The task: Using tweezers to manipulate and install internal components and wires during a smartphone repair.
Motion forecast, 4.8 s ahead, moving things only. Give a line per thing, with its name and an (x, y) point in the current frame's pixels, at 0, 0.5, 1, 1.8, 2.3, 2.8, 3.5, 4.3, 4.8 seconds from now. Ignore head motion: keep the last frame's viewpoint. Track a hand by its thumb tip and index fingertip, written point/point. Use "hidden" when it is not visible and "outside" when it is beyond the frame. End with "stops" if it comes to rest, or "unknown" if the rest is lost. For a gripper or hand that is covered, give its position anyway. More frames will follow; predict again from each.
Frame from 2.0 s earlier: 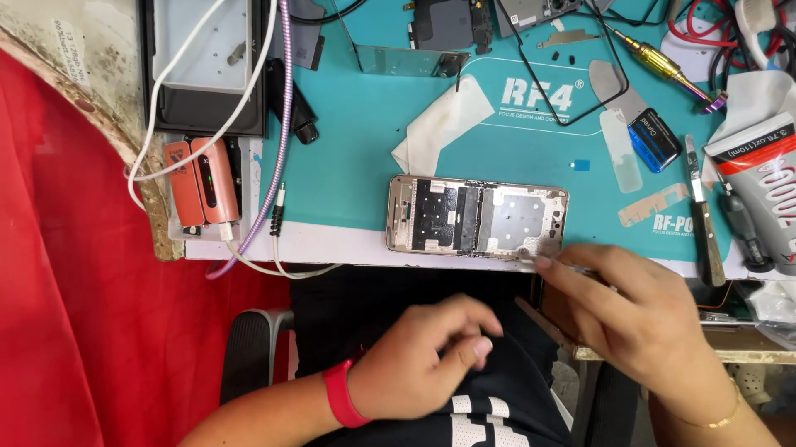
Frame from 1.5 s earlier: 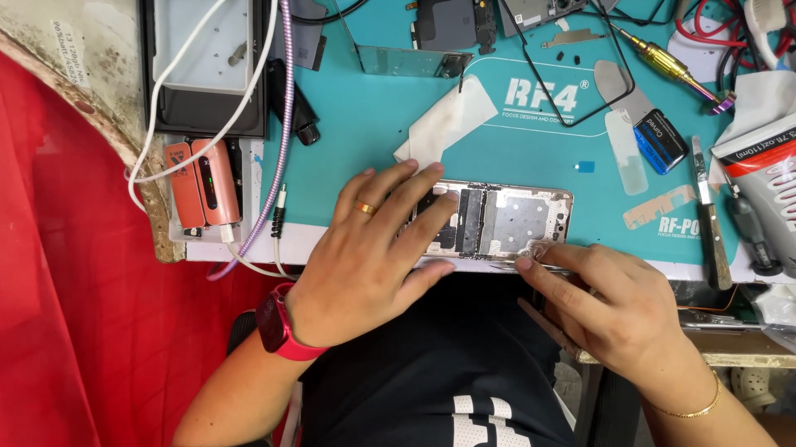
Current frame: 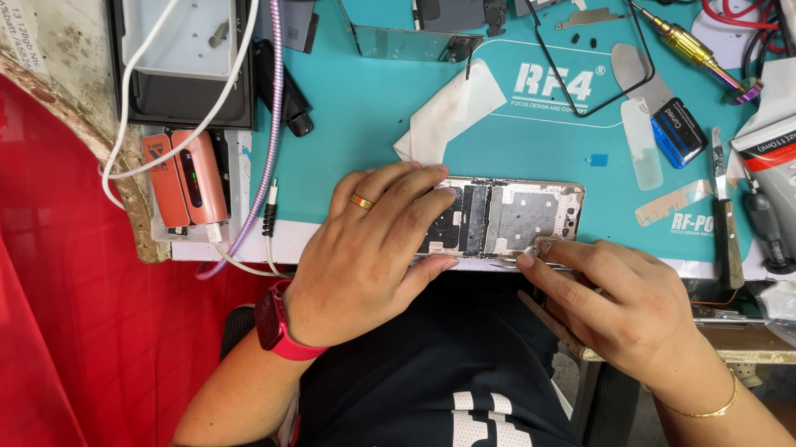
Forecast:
right hand: (527, 288)/(527, 261) (526, 288)/(528, 260) (525, 287)/(526, 262) (545, 287)/(522, 270) (554, 288)/(525, 270) (536, 284)/(530, 266) (544, 291)/(527, 279) (534, 289)/(536, 260) (535, 285)/(537, 258)

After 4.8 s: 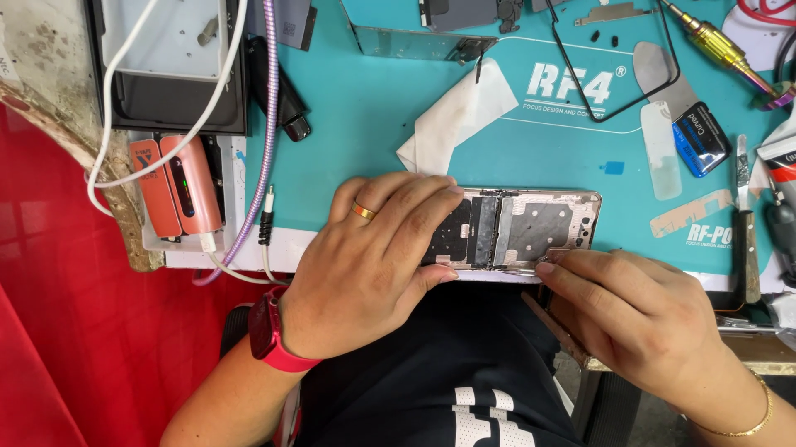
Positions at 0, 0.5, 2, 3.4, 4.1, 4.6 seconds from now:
curved metal tweezers: (565, 274) (564, 279) (552, 290) (558, 290) (545, 300) (550, 303)
left hand: (458, 268)/(457, 193) (458, 266)/(463, 199) (461, 260)/(453, 200) (459, 262)/(446, 212) stops
right hand: (542, 298)/(546, 271) (573, 287)/(542, 280) (576, 296)/(532, 282) (565, 298)/(539, 282) (555, 301)/(538, 280) (551, 296)/(533, 285)

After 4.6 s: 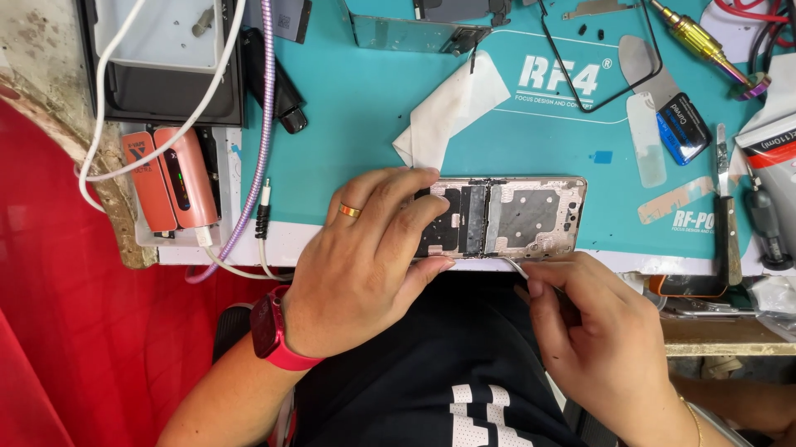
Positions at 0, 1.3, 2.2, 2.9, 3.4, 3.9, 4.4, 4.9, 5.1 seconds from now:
curved metal tweezers: (542, 289) (558, 293) (568, 281) (554, 269) (556, 261) (554, 262) (552, 274) (576, 275) (568, 274)
left hand: (455, 252)/(438, 204) (519, 257)/(523, 260) (493, 343)/(504, 346) (457, 251)/(462, 191) (458, 251)/(458, 199) (455, 251)/(456, 200) (452, 252)/(455, 193) (451, 257)/(452, 200) (453, 254)/(452, 201)
right hand: (543, 282)/(525, 272) (546, 283)/(535, 287) (536, 287)/(540, 272) (528, 276)/(528, 262) (559, 262)/(541, 248) (530, 284)/(531, 260) (538, 289)/(536, 270) (583, 284)/(559, 267) (537, 292)/(551, 271)

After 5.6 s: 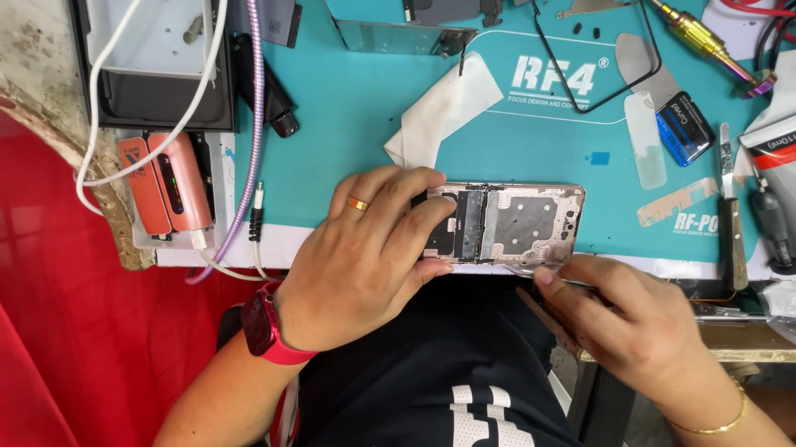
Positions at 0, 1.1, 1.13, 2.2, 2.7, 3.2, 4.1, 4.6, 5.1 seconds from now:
curved metal tweezers: (566, 282) (620, 303) (623, 301) (566, 284) (552, 283) (559, 287) (564, 285) (570, 285) (544, 295)
left hand: (449, 256)/(444, 206) (525, 308)/(551, 271) (527, 326)/(546, 295) (473, 303)/(461, 255) (440, 259)/(432, 189) stops
right hand: (547, 296)/(545, 275) (617, 295)/(613, 297) (618, 295)/(615, 296) (538, 293)/(545, 276) (545, 284)/(532, 272) (536, 290)/(534, 276) (536, 296)/(541, 274) (543, 293)/(552, 277) (523, 289)/(567, 268)

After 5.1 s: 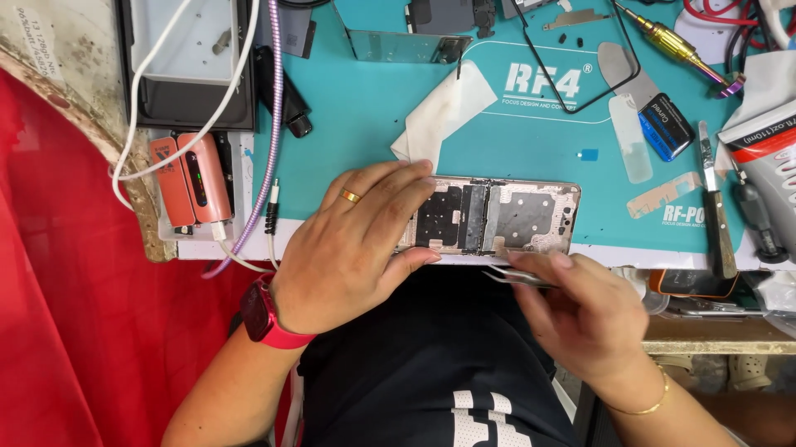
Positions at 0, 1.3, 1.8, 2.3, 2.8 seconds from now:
curved metal tweezers: (537, 281) (552, 274) (547, 272) (572, 268) (574, 271)
right hand: (519, 278)/(557, 252) (528, 290)/(526, 267) (525, 285)/(523, 262) (593, 275)/(549, 260) (581, 275)/(551, 262)

